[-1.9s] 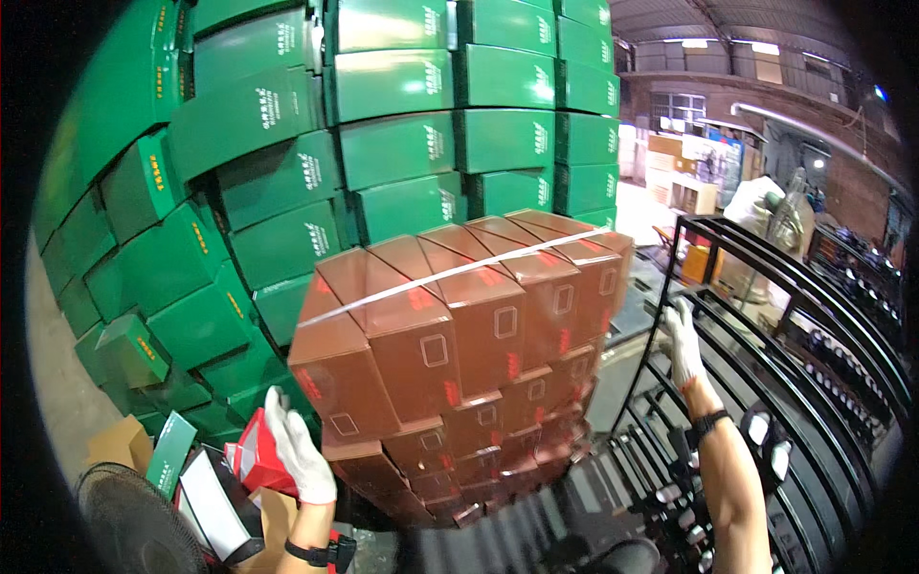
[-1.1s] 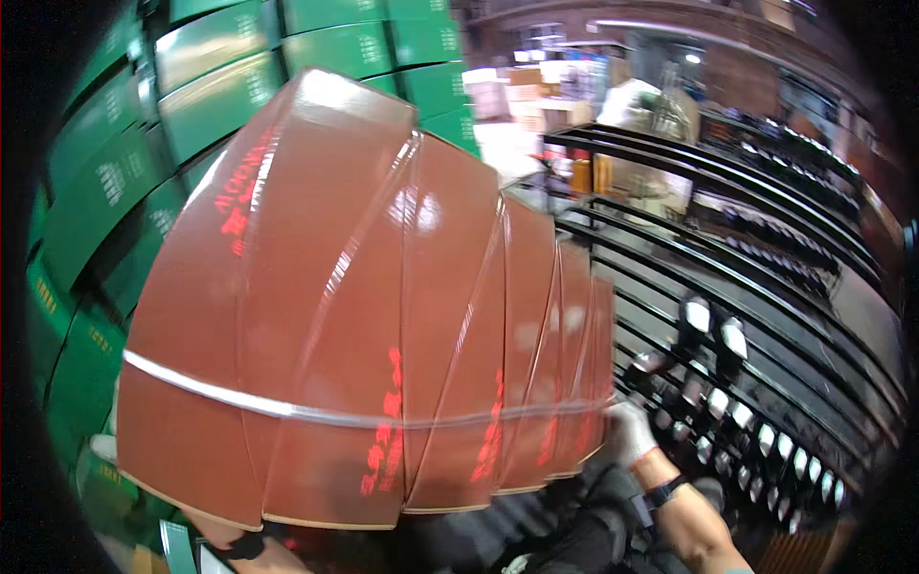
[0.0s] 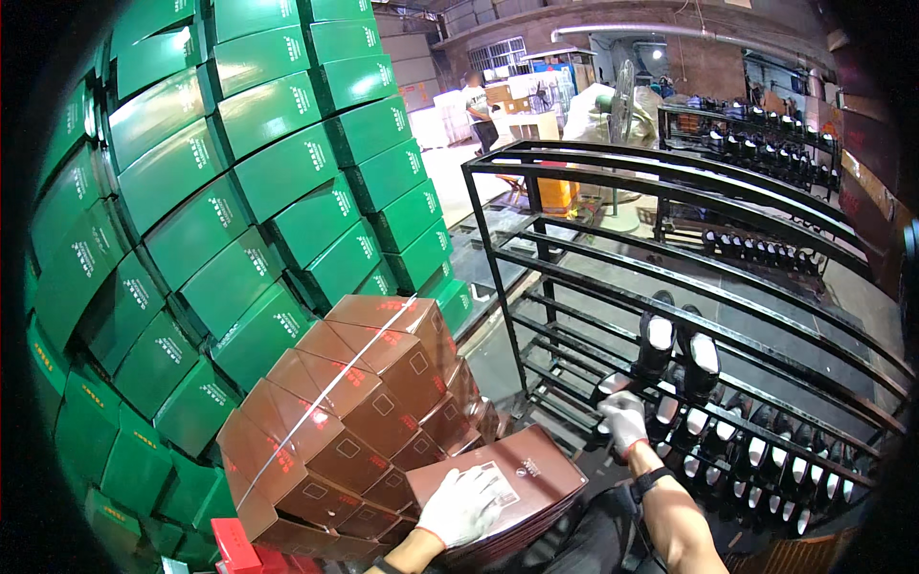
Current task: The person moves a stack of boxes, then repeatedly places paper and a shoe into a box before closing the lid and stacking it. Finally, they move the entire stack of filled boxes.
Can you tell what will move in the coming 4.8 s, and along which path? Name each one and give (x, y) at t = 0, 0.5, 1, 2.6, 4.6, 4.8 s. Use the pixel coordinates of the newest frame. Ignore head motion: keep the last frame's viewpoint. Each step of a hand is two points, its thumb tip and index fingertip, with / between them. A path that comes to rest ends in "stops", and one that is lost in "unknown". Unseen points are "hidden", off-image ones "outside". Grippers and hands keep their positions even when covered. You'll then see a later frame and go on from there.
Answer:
stack of nested brown box bases: (495, 495) (477, 488) (447, 389) (495, 493) stops
clear plastic strap: hidden (700, 568) outside hidden hidden hidden
black leather shoe: (698, 352) (698, 352) (698, 352) (687, 332) hidden hidden
left hand: (497, 508)/(499, 484) (415, 477)/(383, 456) (469, 490)/(458, 454) (638, 557)/(638, 548) outside/(648, 571) (674, 563)/(679, 532)
right hand: (602, 405)/(604, 407) outside unknown

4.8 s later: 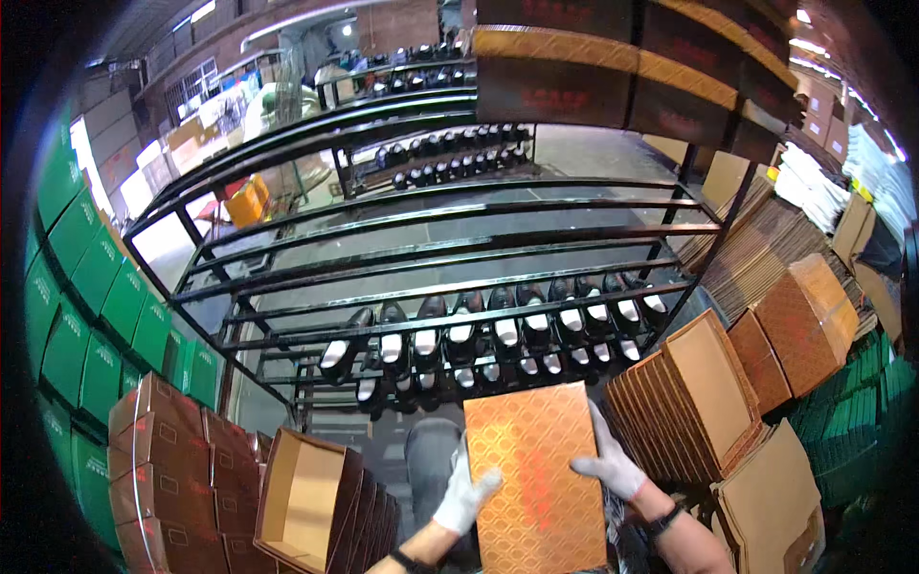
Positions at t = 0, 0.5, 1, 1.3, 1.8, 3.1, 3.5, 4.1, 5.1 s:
brown shoe box base: (534, 488) (537, 439) hidden hidden hidden hidden hidden hidden hidden
orange patterned box lid: (534, 481) (538, 432) hidden hidden hidden hidden hidden hidden hidden
tan wrapping sheet: (768, 502) (768, 502) (777, 495) (782, 490) (790, 483) (511, 450) (463, 437) (464, 446) (493, 486)
black leather shoe: (648, 298) (648, 298) (648, 298) (648, 298) (648, 298) (648, 298) (645, 296) (630, 305) (498, 431)
left hand: (496, 472)/(485, 442) (498, 434)/(491, 405) outside unknown
right hand: (573, 464)/(586, 406) (580, 422)/(587, 390) unknown

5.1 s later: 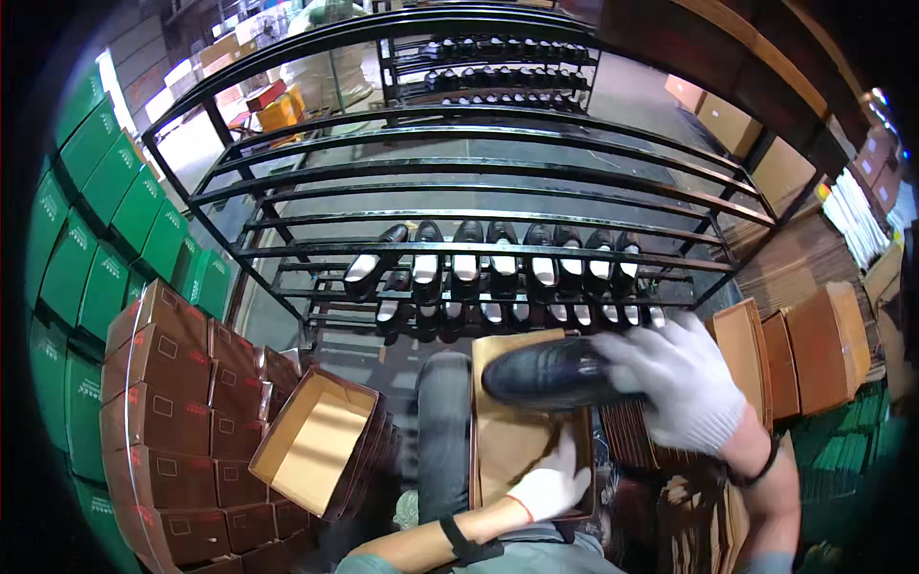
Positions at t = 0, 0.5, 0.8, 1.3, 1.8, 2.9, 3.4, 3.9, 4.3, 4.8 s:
brown shoe box base: (531, 438) (549, 424) (560, 429) (558, 446) (553, 422) hidden hidden hidden hidden hidden
brown shoe box base: hidden hidden hidden hidden hidden (554, 390) (554, 390) (554, 390) (554, 390) (518, 412)
orange patterned box lid: (740, 359) (756, 370) (802, 355) (557, 437) (559, 414) hidden hidden hidden hidden hidden
tan wrapping sheet: (520, 430) (533, 454) (533, 431) hidden hidden hidden hidden hidden hidden hidden
tan wrapping sheet: (768, 515) (768, 515) (768, 515) (768, 515) (768, 515) (637, 421) (481, 382) (496, 395) (454, 398) (509, 419)
black leather shoe: (560, 373) (585, 426) (588, 429) hidden hidden hidden hidden hidden hidden hidden
black leather shoe: (626, 261) (626, 261) (626, 261) (626, 261) (626, 261) (626, 261) (645, 253) (647, 322) (677, 315) (542, 371)
black leather shoe: (599, 261) (599, 261) (599, 261) (599, 261) (599, 261) hidden (615, 251) (627, 327) (595, 385) hidden
left hand: (589, 473)/(567, 450) (568, 409)/(560, 358) (520, 442)/(489, 392) (502, 359)/(510, 332) (417, 393)/(401, 368) (644, 418)/(621, 413) (459, 427)/(445, 413) (449, 421)/(448, 412) (410, 430)/(415, 432) (586, 478)/(579, 426)
right hand: (644, 392)/(615, 340) (737, 430)/(747, 427) (809, 433)/(800, 413) (604, 398)/(618, 330) (645, 440)/(654, 407) (683, 284)/(661, 296) (607, 252)/(619, 258) (644, 324)/(640, 326) (678, 433)/(679, 400) (609, 359)/(585, 297)

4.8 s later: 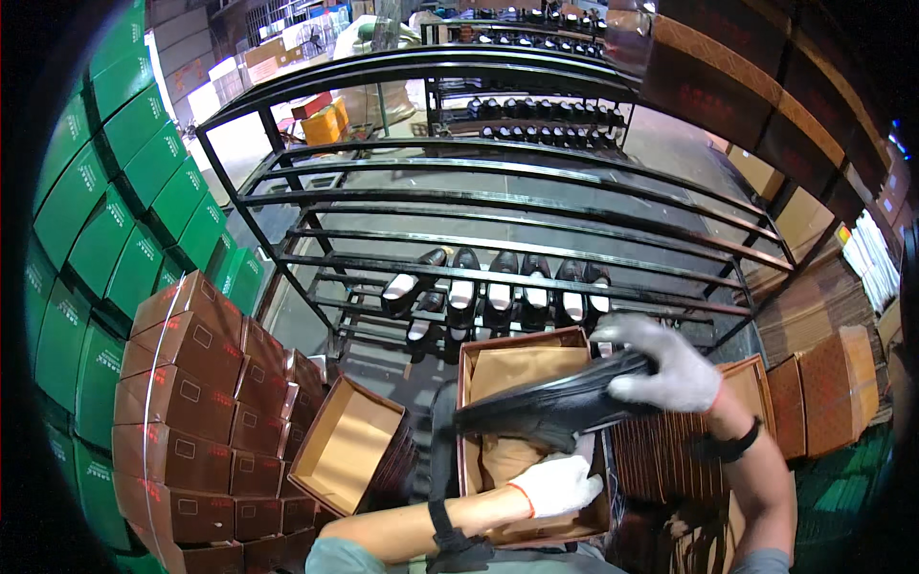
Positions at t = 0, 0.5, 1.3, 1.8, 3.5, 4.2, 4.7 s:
brown shoe box base: hidden hidden hidden hidden (573, 113) (544, 57) (544, 57)
brown shoe box base: (531, 438) (545, 459) (529, 440) (548, 439) (554, 49) outside hidden
orange patterned box lid: (744, 402) (744, 402) (746, 411) (788, 378) (564, 3) hidden hidden
tan wrapping sheet: (520, 445) (534, 436) (513, 472) (517, 449) hidden hidden hidden
tan wrapping sheet: (759, 536) (759, 536) (759, 536) (759, 536) hidden (765, 550) (756, 564)
black leather shoe: (560, 399) (563, 363) (564, 431) (580, 436) hidden hidden hidden
left hand: (589, 501)/(587, 454) (572, 516)/(587, 472) (550, 403)/(554, 356) (498, 484)/(468, 440) (439, 52)/(471, 61) (386, 416)/(368, 385) (443, 479)/(454, 464)
right hand: (620, 391)/(604, 336) (638, 395)/(644, 335) (699, 434)/(727, 392) (805, 439)/(804, 426) (716, 3)/outside (762, 489)/(770, 480) (747, 532)/(744, 535)

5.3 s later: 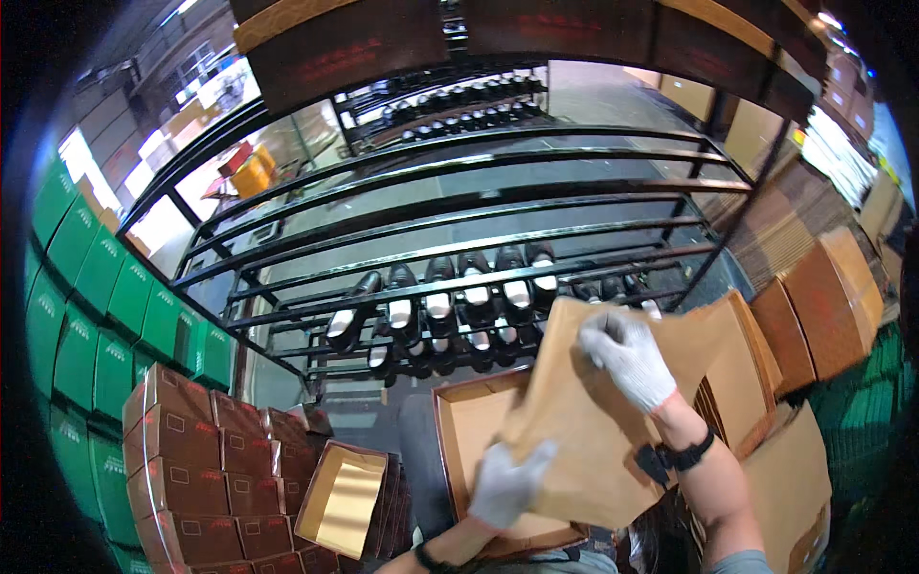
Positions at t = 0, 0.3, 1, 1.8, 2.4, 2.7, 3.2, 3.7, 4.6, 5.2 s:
brown shoe box base: (495, 459) (495, 459) (495, 459) (504, 460) (512, 460) (526, 477) (506, 478) (502, 467) hidden hidden
orange patterned box lid: (732, 373) (732, 373) (732, 373) (732, 373) (735, 338) (532, 465) (512, 467) (508, 458) hidden hidden
tan wrapping sheet: (596, 416) (478, 440) (461, 441) (494, 498) (487, 469) hidden hidden hidden hidden hidden
tan wrapping sheet: (790, 488) (790, 488) (790, 488) (790, 488) (790, 488) (790, 488) (790, 488) (790, 488) (725, 468) (428, 428)
black leather shoe: (543, 274) (549, 267) (624, 360) (536, 443) (538, 446) hidden hidden hidden hidden hidden
black leather shoe: (514, 283) (518, 284) (608, 398) hidden hidden hidden hidden hidden hidden hidden
left hand: (553, 460)/(544, 438) (433, 480)/(422, 460) (400, 480)/(393, 457) (524, 458)/(505, 408) (489, 516)/(451, 478) (498, 494)/(470, 450) (462, 428)/(453, 396) (375, 489)/(359, 476) (525, 512)/(513, 404) (407, 505)/(393, 484)
right hand: (587, 338)/(586, 339) (529, 278)/(551, 263) (624, 412)/(619, 386) (616, 412)/(614, 378) (776, 418)/(762, 401) (570, 475)/(588, 400) (549, 409)/(551, 376) (658, 468)/(661, 452) (720, 427)/(724, 414) (439, 301)/(468, 273)

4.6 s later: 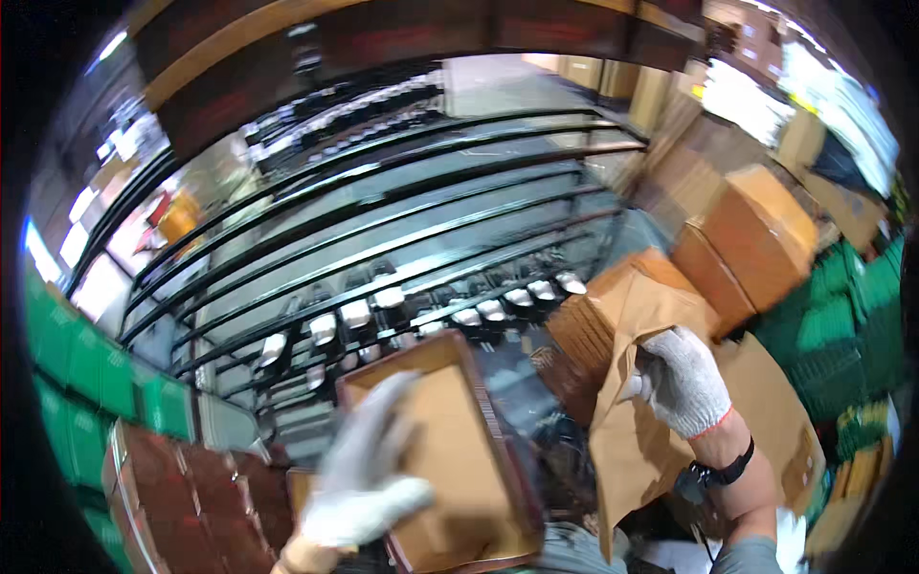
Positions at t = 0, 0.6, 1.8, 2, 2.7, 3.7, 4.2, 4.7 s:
brown shoe box base: (438, 459) hidden (418, 450) (430, 438) (434, 452) (456, 448) (461, 403) (457, 388)
orange patterned box lid: (644, 322) (644, 322) (644, 322) (644, 322) (644, 322) (453, 433) (460, 391) (455, 378)
tan wrapping sheet: (646, 409) (355, 429) (373, 453) (400, 461) (414, 481) hidden hidden hidden
black leather shoe: (388, 297) (383, 280) (471, 346) (389, 412) (432, 395) hidden hidden hidden
left hand: (438, 482)/(409, 383) (356, 508)/(339, 490) (429, 463)/(439, 421) (508, 488)/(496, 479) (439, 437)/(412, 394) (427, 526)/(383, 484) (400, 376)/(378, 353) (398, 384)/(369, 350)
right hand: (635, 372)/(634, 358) (353, 312)/(376, 281) (531, 418)/(510, 350) (501, 385)/(419, 360) (402, 355)/(389, 306) (528, 481)/(542, 415) (481, 363)/(482, 302) (490, 341)/(493, 281)

